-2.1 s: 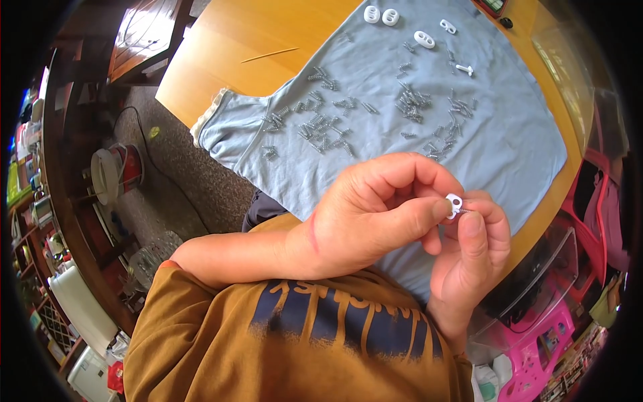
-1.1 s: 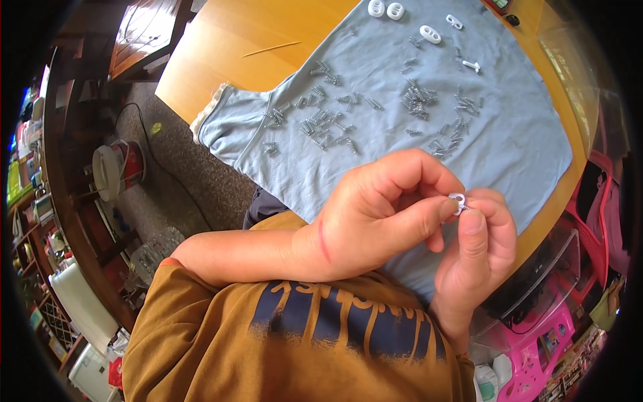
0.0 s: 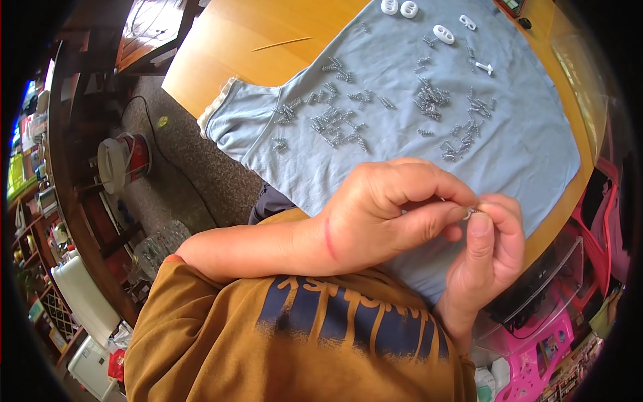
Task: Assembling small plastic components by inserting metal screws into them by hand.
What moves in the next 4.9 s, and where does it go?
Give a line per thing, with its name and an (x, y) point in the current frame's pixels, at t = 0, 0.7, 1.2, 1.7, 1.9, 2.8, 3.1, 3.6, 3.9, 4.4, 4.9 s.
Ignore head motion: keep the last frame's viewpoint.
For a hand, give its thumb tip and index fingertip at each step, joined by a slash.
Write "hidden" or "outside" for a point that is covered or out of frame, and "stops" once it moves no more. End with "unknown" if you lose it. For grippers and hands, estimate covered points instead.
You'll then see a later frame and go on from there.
white plastic cord-lock insert: (468, 213) (465, 206) (450, 211) (419, 215) (417, 221) (415, 210) (422, 215) (438, 186) (434, 186) (442, 192) (444, 189)
small metal spring: hidden hidden hidden (428, 225) (426, 230) (426, 219) (435, 228) (452, 193) (448, 191) (455, 197) (452, 192)
white oval cord-lock shell: (444, 35) (444, 35) (444, 35) (444, 35) (444, 35) (459, 46) (456, 168) (459, 186) (467, 189) (471, 189) (462, 192)
left hand: (450, 218)/(467, 201) (448, 212)/(463, 197) (434, 220)/(445, 209) (401, 217)/(415, 208) (400, 221)/(415, 212) (402, 213)/(416, 204) (404, 222)/(419, 208) (426, 189)/(437, 169) (423, 184)/(431, 167) (432, 194)/(437, 177) (432, 192)/(441, 174)
right hand: (475, 216)/(480, 205) (468, 215)/(468, 208) (449, 218)/(454, 212) (463, 203)/(483, 172) (474, 91)/(484, 73) (466, 58)/(467, 35) (459, 172)/(459, 145) (469, 198)/(463, 167) (485, 199)/(471, 166) (482, 208)/(479, 168) (461, 209)/(477, 177)

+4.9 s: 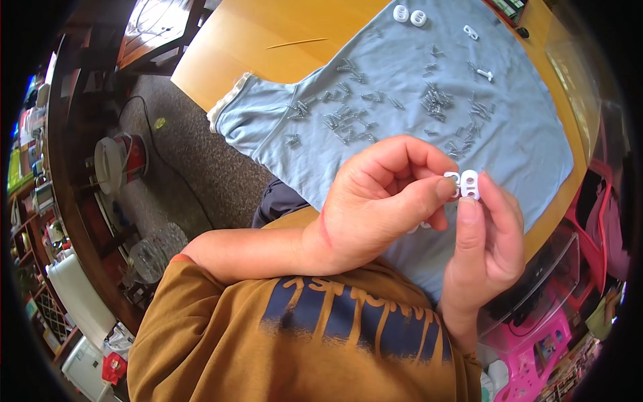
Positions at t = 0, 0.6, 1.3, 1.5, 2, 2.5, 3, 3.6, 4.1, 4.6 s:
white plastic cord-lock insert: (452, 183) (460, 193) (454, 190) (454, 192) (460, 195) (457, 194) (453, 190) hidden hidden hidden
white oval cord-lock shell: (469, 185) (474, 186) (469, 187) (467, 187) (470, 187) (464, 192) (462, 190) (443, 14) hidden hidden
left hand: (441, 185)/(448, 169) (443, 203)/(459, 153) (440, 207)/(459, 157) (441, 206)/(457, 153) (441, 206)/(464, 154) (445, 206)/(462, 175) (438, 206)/(457, 173) (428, 7)/outside unknown
right hand: (467, 202)/(482, 171) (477, 207)/(484, 173) (471, 210)/(475, 171) (459, 210)/(474, 170) (467, 208)/(473, 168) (469, 208)/(466, 173) (465, 202)/(462, 172) (473, 198)/(488, 165) (473, 193)/(482, 169) (478, 199)/(490, 173)

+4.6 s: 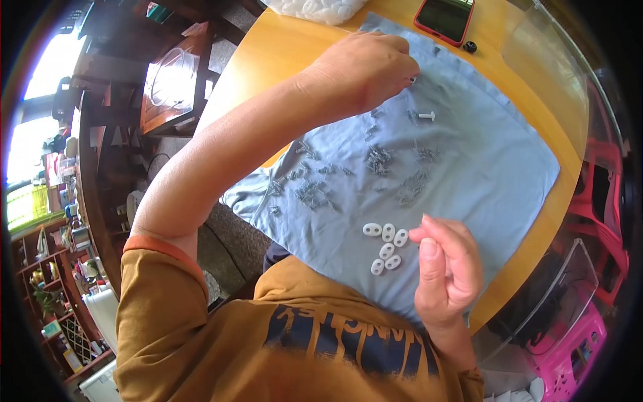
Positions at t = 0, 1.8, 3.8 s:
white plastic cord-lock insert: (412, 79) (369, 322) (371, 296)
left hand: (402, 80)/(410, 70) (360, 324)/(367, 323) (362, 296)/(373, 288)

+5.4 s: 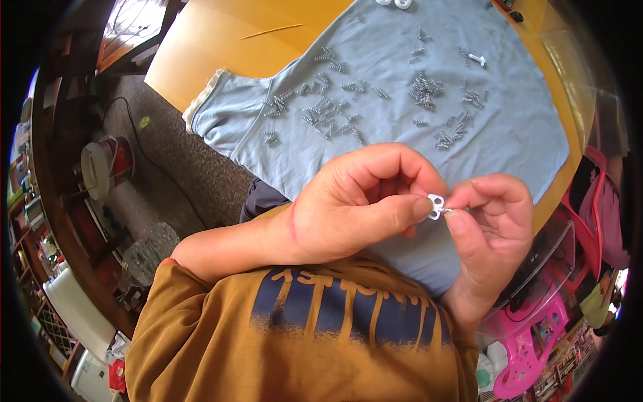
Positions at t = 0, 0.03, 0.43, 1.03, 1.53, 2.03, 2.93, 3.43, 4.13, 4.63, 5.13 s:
white plastic cord-lock insert: (435, 206) (435, 206) (433, 204) (437, 208) (441, 203) (441, 199) (436, 196) (417, 190) (386, 179) (377, 167) (408, 147)
small metal spring: (448, 211) (448, 211) (443, 209) hidden hidden hidden (449, 200) (431, 194) (402, 186) (414, 169) (426, 149)
white oval cord-lock shell: (403, 3) (403, 3) (403, 3) (403, 3) (403, 3) (403, 3) (403, 3) (403, 3) (403, 3) (415, 3) (459, 149)
left hand: (422, 207)/(434, 190) (422, 207)/(434, 190) (418, 208)/(432, 192) (418, 204)/(435, 197) (422, 206)/(435, 191) (418, 208)/(431, 191) (418, 210)/(433, 183) (417, 206)/(433, 188) (374, 195)/(381, 170) (365, 185)/(372, 155) (397, 169)/(406, 124)
right hand: (447, 217)/(479, 179) (446, 216)/(479, 179) (443, 214)/(473, 179) (442, 207)/(461, 198) (445, 207)/(469, 191) (447, 197)/(472, 187) (452, 207)/(468, 183) (438, 198)/(443, 201) (451, 22)/(448, 6) (424, 12)/(425, 3) (484, 159)/(457, 118)

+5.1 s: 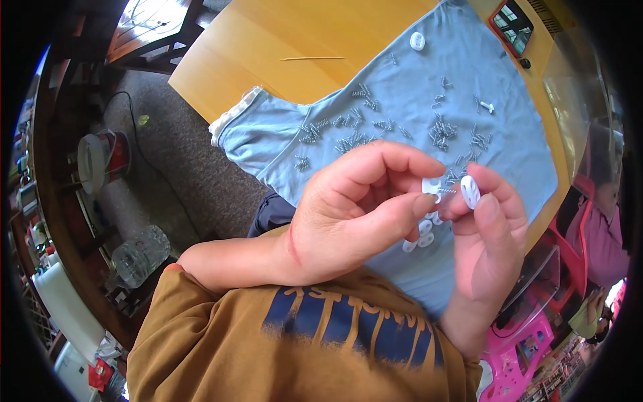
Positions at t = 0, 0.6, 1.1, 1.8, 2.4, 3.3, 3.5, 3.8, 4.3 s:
white plastic cord-lock insert: (432, 188) (445, 209) (442, 206) (447, 212) (453, 222) (447, 226) (445, 226) stops
small metal spring: (446, 191) (458, 210) (451, 208) hidden hidden hidden hidden hidden hidden
white oval cord-lock shell: (470, 192) (473, 208) (461, 206) (461, 206) (464, 215) (460, 219) (458, 220) (455, 219) (452, 221)
left hand: (421, 205)/(432, 168) (437, 224)/(445, 192) (436, 224)/(441, 186) (438, 225)/(455, 183) (434, 232)/(459, 192) (434, 234)/(457, 197) (431, 234)/(453, 199) (429, 227)/(450, 198) (428, 230)/(449, 208)
right hand: (489, 201)/(470, 165) (473, 222)/(481, 187) (456, 218)/(468, 192) (462, 220)/(464, 189) (451, 238)/(465, 193) (462, 230)/(466, 193) (458, 231)/(464, 196) (454, 228)/(460, 198) (454, 229)/(456, 201)

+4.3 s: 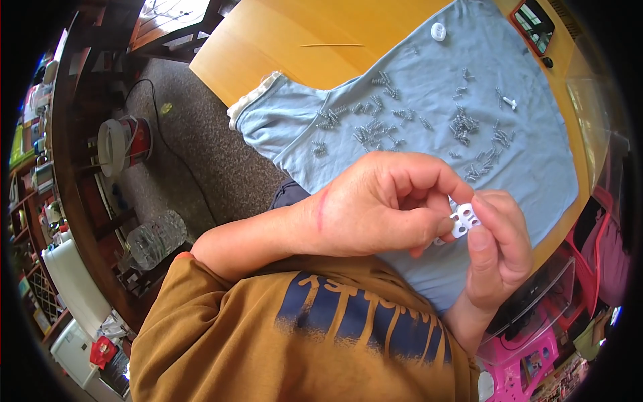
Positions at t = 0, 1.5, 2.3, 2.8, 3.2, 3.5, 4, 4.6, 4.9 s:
white plastic cord-lock insert: (457, 224) (475, 235) (470, 228) (475, 228) (474, 220) (466, 212) hidden hidden hidden
white oval cord-lock shell: (469, 217) (484, 225) (477, 227) (482, 228) (481, 222) (473, 217) hidden hidden hidden
left hand: (444, 225)/(467, 204) (451, 239)/(480, 201) (449, 238)/(472, 210) (456, 238)/(478, 215) (454, 232)/(475, 213) (454, 220)/(472, 201) unknown
right hand: (472, 226)/(475, 196) (459, 253)/(485, 197) (466, 243)/(475, 206) (468, 245)/(483, 204) (470, 232)/(485, 200) (455, 226)/(476, 193) (544, 200)/(546, 176) (545, 182)/(541, 161) (545, 183)/(539, 163)

